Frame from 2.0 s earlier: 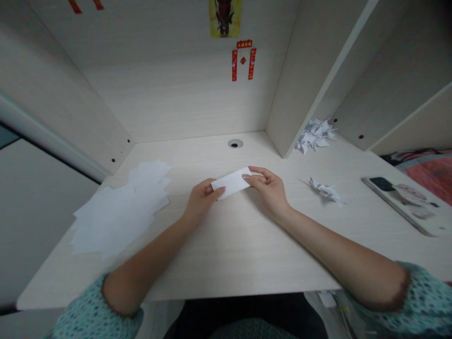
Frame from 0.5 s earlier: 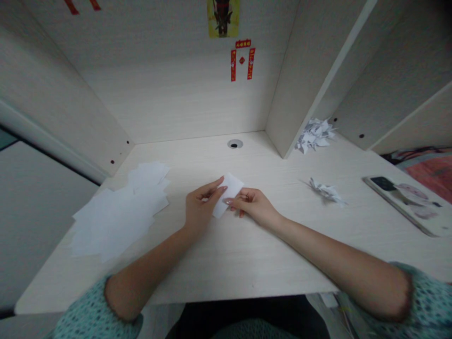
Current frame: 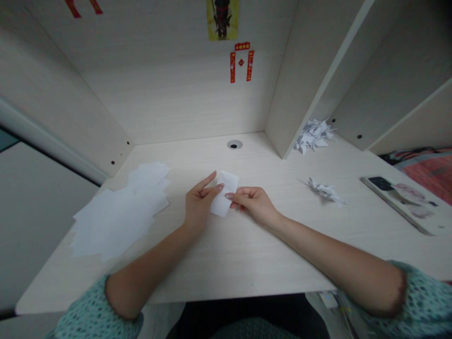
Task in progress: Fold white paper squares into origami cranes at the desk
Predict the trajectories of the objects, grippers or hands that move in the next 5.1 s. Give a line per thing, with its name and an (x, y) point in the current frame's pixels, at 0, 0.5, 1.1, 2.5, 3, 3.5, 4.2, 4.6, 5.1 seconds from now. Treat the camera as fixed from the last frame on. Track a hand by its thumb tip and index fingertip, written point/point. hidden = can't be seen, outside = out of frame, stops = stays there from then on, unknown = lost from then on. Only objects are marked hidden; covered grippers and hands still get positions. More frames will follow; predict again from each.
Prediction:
white paper square: (225, 193) (230, 185) (230, 187) (230, 191) (228, 184) (230, 185) (227, 187) (220, 199) (232, 182)
left hand: (225, 186)/(215, 174) (230, 194)/(226, 203) (232, 194)/(225, 206) (233, 197)/(224, 208) (222, 184)/(222, 184) (224, 188)/(226, 195) (215, 182)/(220, 186) (193, 167)/(195, 165) (223, 186)/(224, 186)
right hand: (228, 196)/(231, 203) (234, 191)/(238, 198) (236, 188)/(240, 196) (245, 177)/(240, 180) (230, 195)/(232, 200) (227, 198)/(227, 203) (226, 201)/(227, 206) (224, 210)/(226, 215) (231, 193)/(230, 199)

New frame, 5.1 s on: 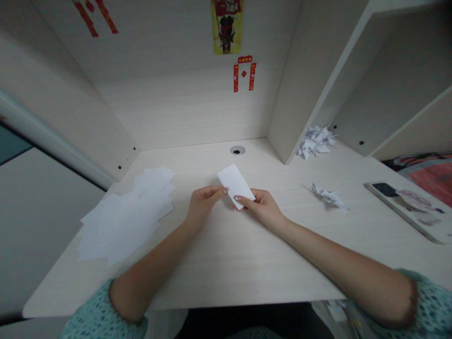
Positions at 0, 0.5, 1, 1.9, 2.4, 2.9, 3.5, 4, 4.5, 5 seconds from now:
white paper square: (237, 186) (235, 189) (232, 190) (227, 185) (228, 185) (229, 187) (229, 187) (229, 187) (230, 186) (238, 183)
left hand: (228, 190)/(228, 191) (220, 186)/(222, 186) (212, 181)/(213, 181) (234, 197)/(230, 182) (232, 196)/(230, 182) (233, 197)/(231, 183) (220, 189)/(225, 193) (219, 184)/(224, 180) (219, 184)/(224, 185) (225, 191)/(231, 190)
right hand: (236, 198)/(234, 204) (234, 203)/(237, 210) (233, 204)/(235, 211) (238, 203)/(229, 189) (237, 201)/(230, 190) (237, 200)/(231, 190) (249, 191)/(238, 187) (242, 195)/(238, 187) (244, 195)/(241, 191) (251, 181)/(249, 182)

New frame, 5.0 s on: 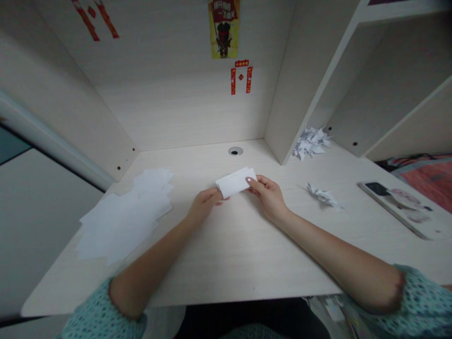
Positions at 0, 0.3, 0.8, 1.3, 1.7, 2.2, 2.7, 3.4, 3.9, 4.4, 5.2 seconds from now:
white paper square: (235, 183) (232, 198) (228, 202) (228, 202) (229, 199) (230, 196) (233, 192) (235, 196) (231, 190) (232, 187) (233, 186)
left hand: (223, 190)/(229, 189) (229, 193)/(224, 179) (228, 194)/(228, 186) (228, 194)/(227, 185) (225, 193)/(223, 183) (230, 194)/(224, 180) (236, 201)/(231, 211) (235, 206)/(230, 216) (226, 190)/(225, 195) (227, 192)/(228, 196) (219, 185)/(220, 185)
right hand: (248, 180)/(246, 182) (238, 193)/(242, 184) (238, 193)/(235, 185) (238, 193)/(236, 186) (228, 205)/(240, 210) (233, 197)/(236, 205) (237, 194)/(238, 201) (251, 177)/(245, 183) (235, 196)/(238, 201) unknown

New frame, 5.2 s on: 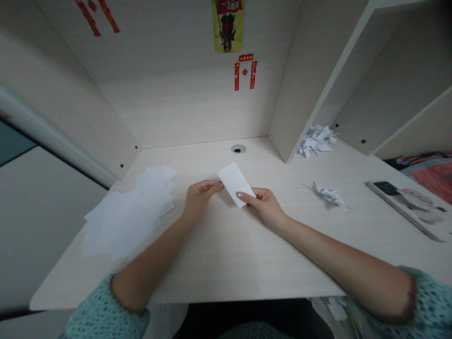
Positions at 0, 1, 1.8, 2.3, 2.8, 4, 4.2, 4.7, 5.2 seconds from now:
white paper square: (237, 185) (234, 188) (232, 188) (233, 194) (233, 197) (235, 187) (233, 186) (233, 182) (232, 180)
left hand: (221, 184)/(222, 184) (218, 182)/(221, 182) (229, 190)/(229, 193) (229, 191)/(225, 179) (237, 199)/(239, 196) (217, 181)/(218, 174) (221, 184)/(215, 172) (223, 185)/(215, 171) (221, 186)/(220, 180)
right hand: (238, 196)/(240, 203) (235, 200)/(239, 209) (236, 198)/(238, 204) (241, 190)/(239, 198) (238, 197)/(239, 202) (252, 183)/(250, 182) (253, 181)/(249, 178) (243, 190)/(243, 177) (248, 185)/(246, 181)

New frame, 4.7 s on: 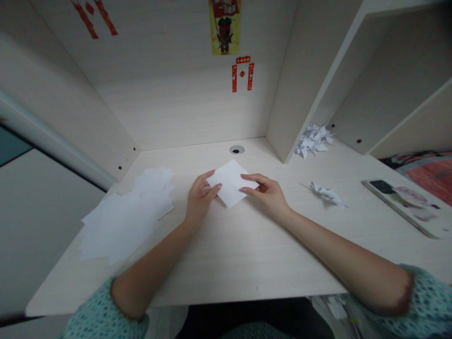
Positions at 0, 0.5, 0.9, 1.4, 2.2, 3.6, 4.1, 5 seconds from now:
white paper square: (232, 183) (231, 181) (233, 189) (233, 192) (235, 184) (234, 184) (237, 178) (232, 196)
left hand: (222, 186)/(213, 172) (220, 186)/(218, 180) (225, 191)/(225, 189) (228, 200)/(233, 197) (219, 191)/(222, 190) (221, 190)/(220, 189) (219, 187)/(218, 186) (228, 191)/(232, 190)
right hand: (242, 190)/(242, 178) (246, 185)/(245, 181) (242, 194)/(239, 187) (240, 199)/(234, 196) (253, 181)/(248, 182) (250, 182)/(246, 182) (252, 178)/(250, 179) (242, 191)/(240, 190)

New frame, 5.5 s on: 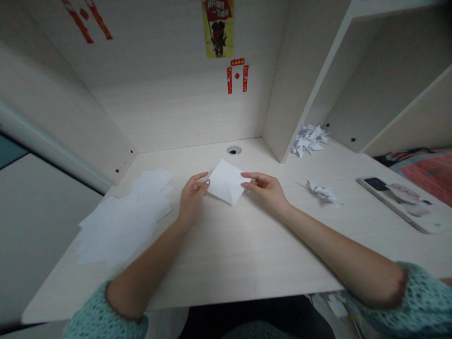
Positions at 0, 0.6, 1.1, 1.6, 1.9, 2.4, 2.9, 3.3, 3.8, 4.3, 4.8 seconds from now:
white paper square: (227, 183) (230, 185) (231, 189) (230, 193) (231, 190) (231, 186) (231, 193) (231, 192) (233, 182) (228, 182) (230, 195)
left hand: (211, 181)/(208, 174) (215, 186)/(217, 184) (222, 192)/(222, 187) (225, 197)/(228, 196) (221, 194)/(223, 194) (215, 189)/(215, 190) (226, 198)/(228, 191) (222, 196)/(224, 195) (216, 190)/(217, 191) (209, 186)/(208, 189) (223, 187)/(231, 204)
right hand: (243, 184)/(242, 176) (244, 183)/(246, 182) (240, 192)/(238, 190) (237, 199)/(233, 197) (241, 192)/(238, 191) (250, 181)/(247, 180) (240, 195)/(234, 192) (244, 191)/(237, 190) (250, 180)/(246, 179) (252, 179)/(248, 178) (252, 187)/(240, 187)

